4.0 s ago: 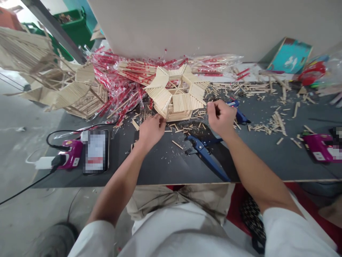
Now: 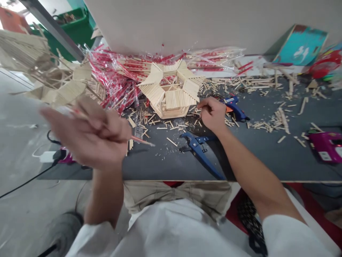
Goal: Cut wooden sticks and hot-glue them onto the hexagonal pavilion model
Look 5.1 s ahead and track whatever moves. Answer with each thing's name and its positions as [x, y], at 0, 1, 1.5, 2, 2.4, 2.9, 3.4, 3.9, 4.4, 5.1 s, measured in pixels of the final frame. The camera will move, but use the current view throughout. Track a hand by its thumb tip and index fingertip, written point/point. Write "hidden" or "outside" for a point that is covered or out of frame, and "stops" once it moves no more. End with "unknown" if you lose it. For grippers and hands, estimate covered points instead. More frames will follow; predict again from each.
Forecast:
long wooden chopstick: [134, 138] [180, 130] [178, 132] [181, 130] [176, 134] [178, 118] [172, 123] [164, 126] stops
long wooden chopstick: hidden hidden hidden hidden [167, 139] [156, 142] [147, 148] stops
clear and red plastic chopstick wrapper: [136, 139] [170, 137] hidden hidden hidden hidden hidden hidden hidden hidden
left hand: [57, 110]/[122, 106] [157, 146]/[154, 152] unknown
right hand: [205, 109]/[199, 109] [207, 110]/[196, 118] [202, 104]/[195, 113] [185, 119]/[181, 125] [185, 120]/[184, 127] [188, 128]/[196, 125] [180, 138]/[182, 137] [190, 131]/[187, 131] [168, 85]/[167, 88] [166, 93]/[164, 95]

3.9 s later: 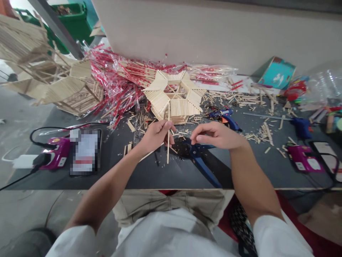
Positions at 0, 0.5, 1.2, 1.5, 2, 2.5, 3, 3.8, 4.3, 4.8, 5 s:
long wooden chopstick: [169, 133] [171, 133] [171, 133] [172, 133] [169, 133] [171, 133] [171, 133] [170, 133] [165, 125] [172, 131] [175, 134]
left hand: [175, 120]/[175, 131] [176, 118]/[176, 129] [177, 117]/[177, 126] [178, 118]/[178, 127] [176, 119]/[177, 127] [175, 119]/[176, 126] [174, 120]/[172, 128] [174, 119]/[172, 127] [167, 122]/[166, 130] [168, 135]/[166, 135] [170, 140]/[168, 138]
right hand: [196, 140]/[192, 140] [177, 94]/[176, 96] [172, 101]/[170, 103] [177, 98]/[170, 101] [178, 97]/[171, 102] [171, 101]/[169, 102] [172, 98]/[172, 103] [171, 93]/[176, 105] [182, 116]/[174, 101] [182, 116]/[175, 111] [179, 134]/[178, 135]

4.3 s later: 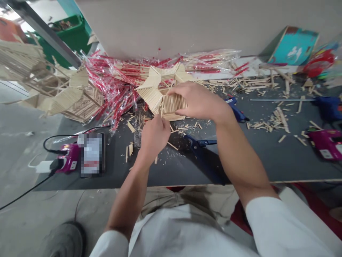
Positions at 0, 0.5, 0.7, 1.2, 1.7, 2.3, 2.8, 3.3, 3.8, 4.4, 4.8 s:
blue cutting pliers: [199, 150] [199, 150] [199, 150] [199, 150] [199, 150] [199, 150] [199, 150] [199, 150] [199, 150] [202, 152] [192, 148]
long wooden chopstick: [161, 123] [169, 129] [173, 131] [173, 134] [174, 133] [173, 132] [174, 132] [174, 131] [172, 129] [170, 125] [167, 122]
left hand: [162, 120]/[163, 128] [165, 133]/[164, 133] [169, 137]/[168, 136] [168, 138]/[168, 138] [169, 139]/[168, 138] [169, 139]/[168, 138] [167, 137]/[168, 137] [168, 133]/[168, 132] [164, 131]/[168, 131] [164, 129]/[167, 128] [161, 127]/[164, 124]
right hand: [177, 112]/[166, 98] [173, 112]/[166, 108] [175, 131]/[175, 132] [175, 134]/[173, 135] [175, 134]/[173, 135] [176, 135]/[174, 136] [177, 134]/[173, 135] [179, 131]/[176, 131] [202, 128]/[200, 115] [211, 161]/[205, 144] [197, 160]/[189, 147]

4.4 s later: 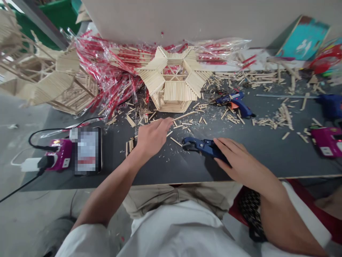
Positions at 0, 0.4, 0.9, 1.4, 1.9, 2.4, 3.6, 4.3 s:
blue cutting pliers: [209, 148] [202, 145] [197, 136] [190, 134] [186, 135] [185, 135] [182, 132] [189, 132]
right hand: [216, 158]/[211, 140] [206, 158]/[196, 143] [203, 151]/[192, 140] [198, 151]/[187, 136] [194, 154]/[186, 137] [192, 153]/[184, 136] [184, 144]/[183, 151] [193, 147]/[195, 154]

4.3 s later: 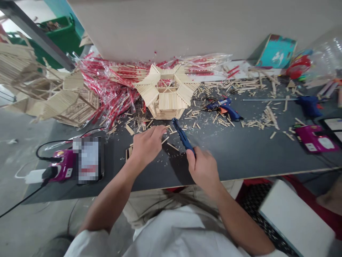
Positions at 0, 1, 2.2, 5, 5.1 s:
blue cutting pliers: [183, 136] [182, 156] stops
blue hot glue gun with orange trigger: [225, 108] [225, 108] [225, 108] [239, 40] [224, 33]
long wooden chopstick: [166, 128] [151, 159] [151, 159] hidden hidden
short cut wooden stick: hidden hidden [190, 144] [163, 111] [163, 110]
left hand: [162, 131]/[165, 129] [164, 134]/[163, 135] [159, 124]/[161, 120] [168, 132]/[165, 120] [168, 132]/[165, 120]
right hand: [187, 150]/[190, 157] [192, 113]/[188, 107] [189, 144]/[187, 144] [223, 64]/[236, 41] [209, 62]/[221, 27]

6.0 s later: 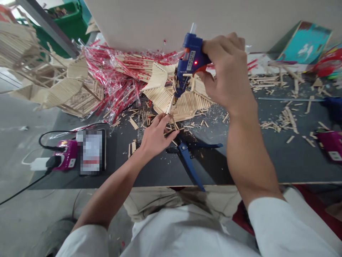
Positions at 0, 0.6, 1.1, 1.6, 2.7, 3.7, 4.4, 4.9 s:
blue hot glue gun with orange trigger: [189, 60] [190, 69] [187, 72] [188, 71] [190, 67] [193, 61] [195, 57] [229, 39]
right hand: [198, 72]/[191, 57] [198, 78]/[191, 68] [197, 77]/[190, 73] [196, 78]/[188, 69] [201, 70]/[191, 63] [203, 69]/[193, 57] [200, 63]/[196, 47] [218, 66]/[232, 37]

